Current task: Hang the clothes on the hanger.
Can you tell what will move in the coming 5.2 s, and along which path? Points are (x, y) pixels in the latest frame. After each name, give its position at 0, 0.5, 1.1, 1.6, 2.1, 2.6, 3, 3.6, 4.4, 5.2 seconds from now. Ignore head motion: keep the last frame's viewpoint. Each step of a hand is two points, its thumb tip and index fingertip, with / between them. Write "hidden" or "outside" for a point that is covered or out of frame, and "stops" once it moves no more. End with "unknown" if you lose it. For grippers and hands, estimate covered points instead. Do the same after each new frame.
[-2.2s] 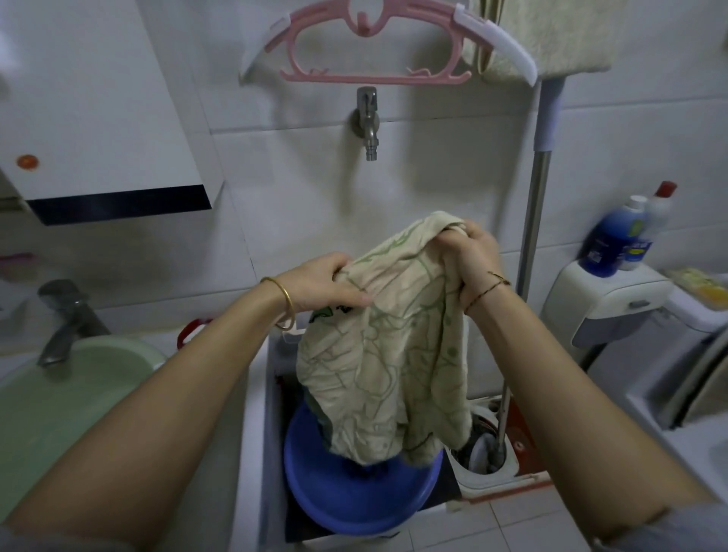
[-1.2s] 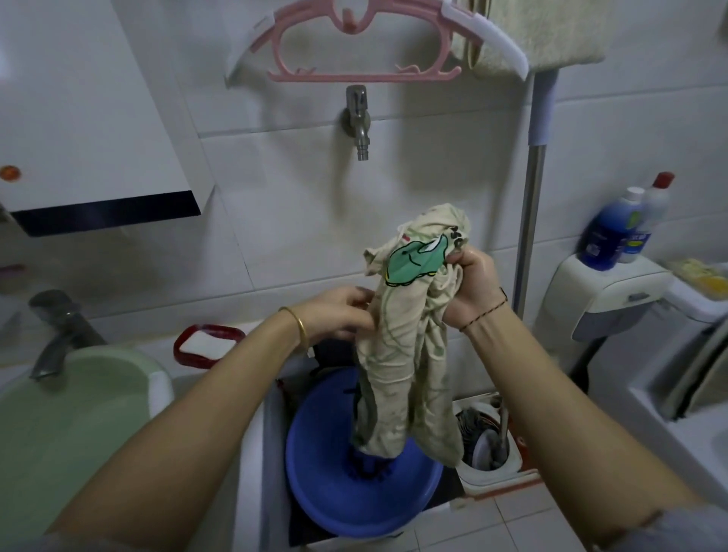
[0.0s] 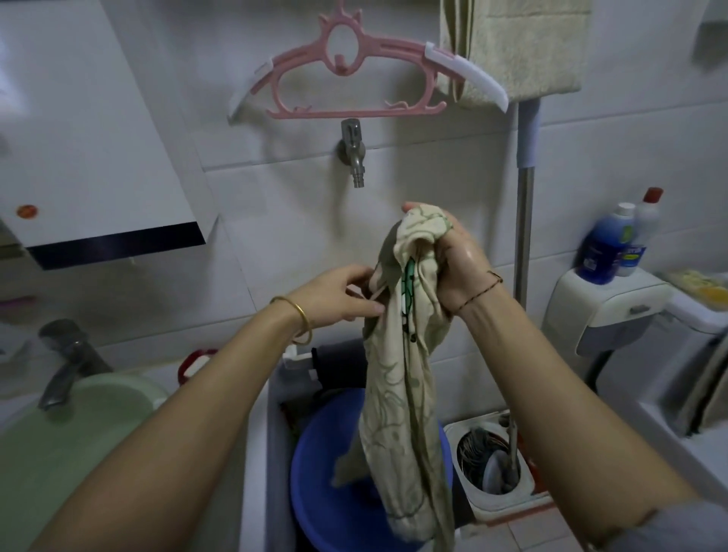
cream patterned T-shirt: (404, 364) (421, 327) (373, 362) (363, 341) (372, 317) (332, 307) (339, 302) (327, 320) (346, 331) (354, 330)
pink plastic hanger: (342, 51) (342, 51) (342, 51) (342, 51) (342, 51) (342, 52) (333, 18) (422, 64) (399, 161) (390, 203)
left hand: (386, 305)/(390, 286) (388, 329)/(389, 306) (321, 252)/(318, 249) (271, 190)/(268, 191) (303, 147)/(310, 154) (329, 146)/(331, 152) (318, 148)/(321, 152) (345, 154)/(347, 169) (317, 133)/(322, 141) (238, 140)/(254, 138)
right hand: (412, 229)/(401, 210) (422, 210)/(420, 189) (472, 260)/(463, 242) (473, 252)/(473, 235) (433, 274)/(424, 244) (411, 72)/(409, 37) (392, 48)/(394, 60) (399, 149)/(397, 143) (397, 238)/(398, 214) (405, 224)/(402, 225)

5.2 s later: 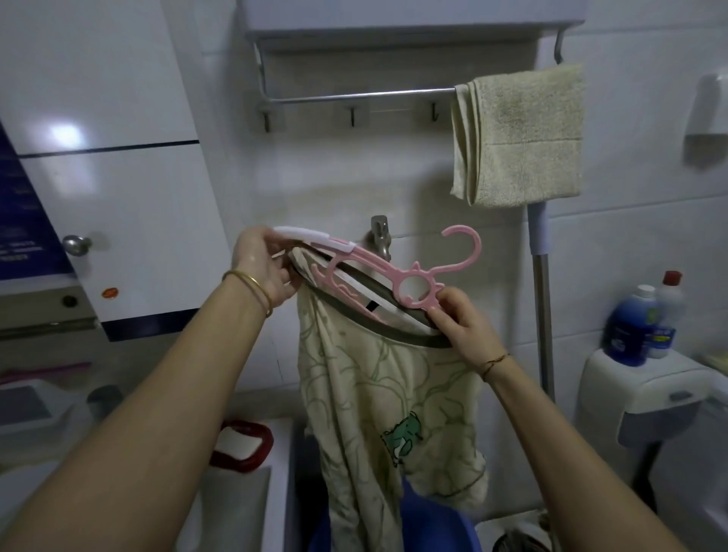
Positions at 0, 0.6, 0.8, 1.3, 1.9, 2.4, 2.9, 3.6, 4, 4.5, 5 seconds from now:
cream patterned T-shirt: (381, 410) (378, 406) (384, 405) (397, 405) (401, 400) (390, 397) (381, 388) (420, 384) (404, 381) (404, 358) (386, 331)
pink plastic hanger: (414, 288) (434, 292) (426, 284) (426, 252) (431, 247) (416, 229) (405, 229) (437, 222) (431, 220) (405, 181) (372, 145)
left hand: (290, 240)/(302, 238) (299, 234)/(301, 226) (296, 239)/(294, 238) (341, 224)/(345, 229) (327, 234)/(331, 239) (352, 236)/(353, 231) (345, 239)/(342, 229) (311, 255)/(305, 261) (301, 210)/(304, 218) (335, 191)/(335, 191) (302, 157)/(304, 174)
right hand: (428, 309)/(426, 309) (439, 300)/(439, 305) (435, 287)/(443, 296) (438, 242)/(450, 258) (444, 240)/(458, 254) (429, 217)/(436, 228) (454, 239)/(457, 236) (492, 228)/(488, 220) (489, 227)/(482, 218) (462, 187)/(457, 180) (433, 151)/(425, 152)

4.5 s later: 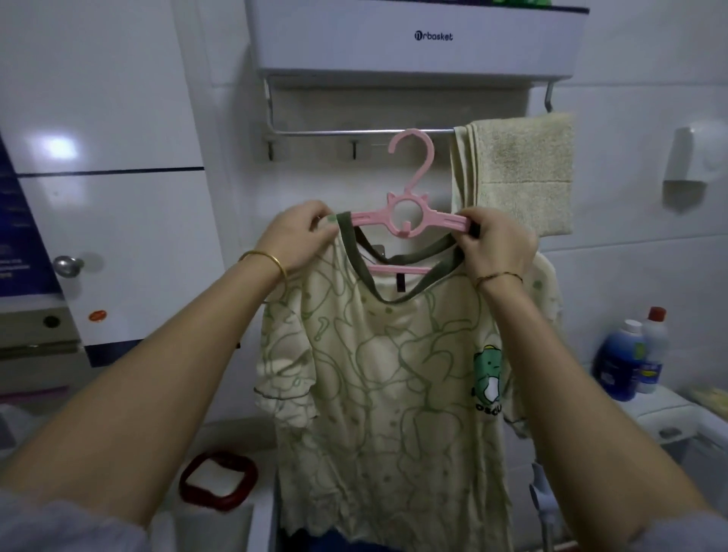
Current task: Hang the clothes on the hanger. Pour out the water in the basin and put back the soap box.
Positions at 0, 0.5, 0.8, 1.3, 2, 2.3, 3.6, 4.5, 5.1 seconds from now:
cream patterned T-shirt: (396, 387) (379, 358) (388, 367) (381, 362) (377, 390) stops
pink plastic hanger: (406, 215) (374, 179) (372, 197) (370, 199) (369, 199) (369, 199) hidden hidden hidden
left hand: (337, 222)/(336, 220) (305, 186)/(305, 202) (308, 209)/(312, 221) (312, 226)/(309, 205) (312, 269)/(313, 234) (324, 300)/(332, 269) outside outside outside
right hand: (460, 222)/(455, 215) (432, 187)/(425, 187) (424, 198)/(421, 198) (421, 215)/(441, 186) (442, 255)/(431, 228) (418, 307)/(402, 282) outside/(187, 534) outside outside

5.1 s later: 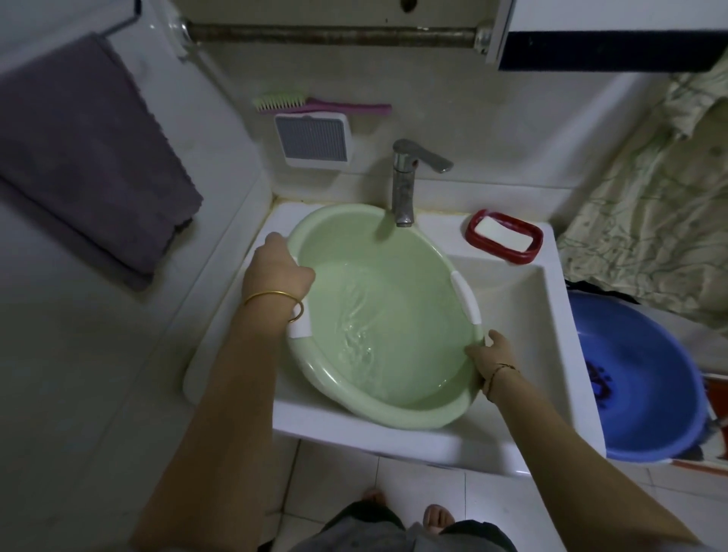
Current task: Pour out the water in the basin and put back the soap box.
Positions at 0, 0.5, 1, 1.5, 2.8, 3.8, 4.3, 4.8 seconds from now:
light green basin: (384, 316) (393, 317) (386, 317) (375, 320) (388, 322) (393, 321) (399, 320) (422, 324)
left hand: (301, 271)/(285, 253) (321, 266)/(303, 243) (326, 268)/(305, 241) (348, 256)/(323, 225) (443, 223)/(432, 219) (373, 238)/(327, 198) (322, 269)/(287, 245) (331, 300)/(306, 279)
right hand: (468, 349)/(491, 331) (472, 381)/(490, 357) (451, 389)/(463, 363) (431, 396)/(447, 371) (432, 356)/(418, 318) (380, 359)/(379, 333) (481, 334)/(494, 319) (533, 337)/(543, 323)

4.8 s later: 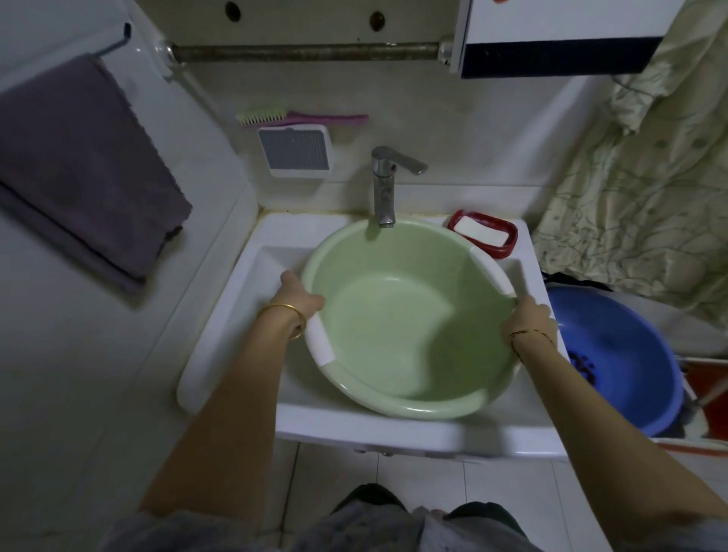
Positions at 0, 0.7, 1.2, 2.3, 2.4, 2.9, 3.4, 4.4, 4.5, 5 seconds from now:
light green basin: (409, 319) (398, 308) stops
red soap box with white soap: (481, 233) (481, 233) (483, 233) (488, 223) (490, 223) (503, 201) (474, 186) outside outside outside
left hand: (320, 299)/(296, 281) (433, 264)/(426, 256) (460, 255)/(458, 250) (464, 248)/(461, 249) (460, 248)/(459, 246) (462, 226)/(441, 201) (445, 211)/(423, 181) outside (148, 0)/outside outside
right hand: (514, 324)/(523, 310) (523, 277)/(536, 276) (509, 246)/(513, 262) (517, 227)/(510, 244) (519, 223)/(509, 246) (537, 207)/(530, 228) (527, 186)/(526, 205) outside outside outside

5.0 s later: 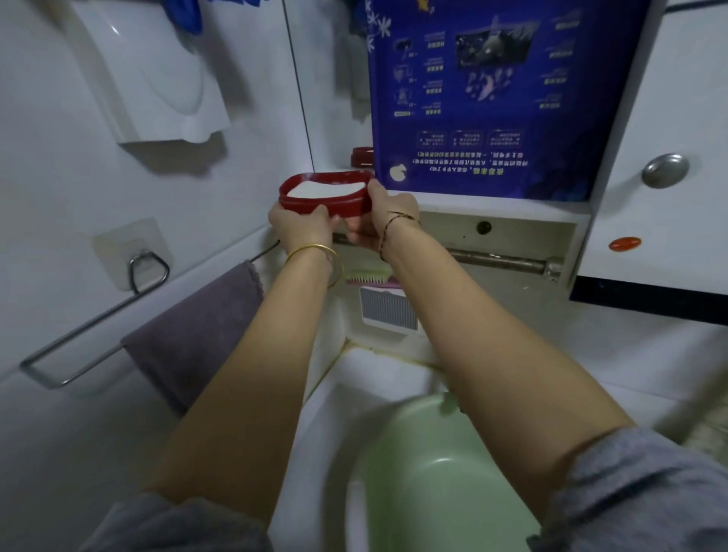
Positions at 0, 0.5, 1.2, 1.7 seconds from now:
red soap box with white soap: (326, 193) (327, 184) (329, 180) (331, 179)
left hand: (323, 213)/(305, 199) (332, 196)/(306, 195) (346, 241)/(331, 183) (339, 242)/(327, 182)
right hand: (369, 181)/(366, 205) (368, 215)/(367, 187) (383, 211)/(374, 182) (369, 229)/(354, 180)

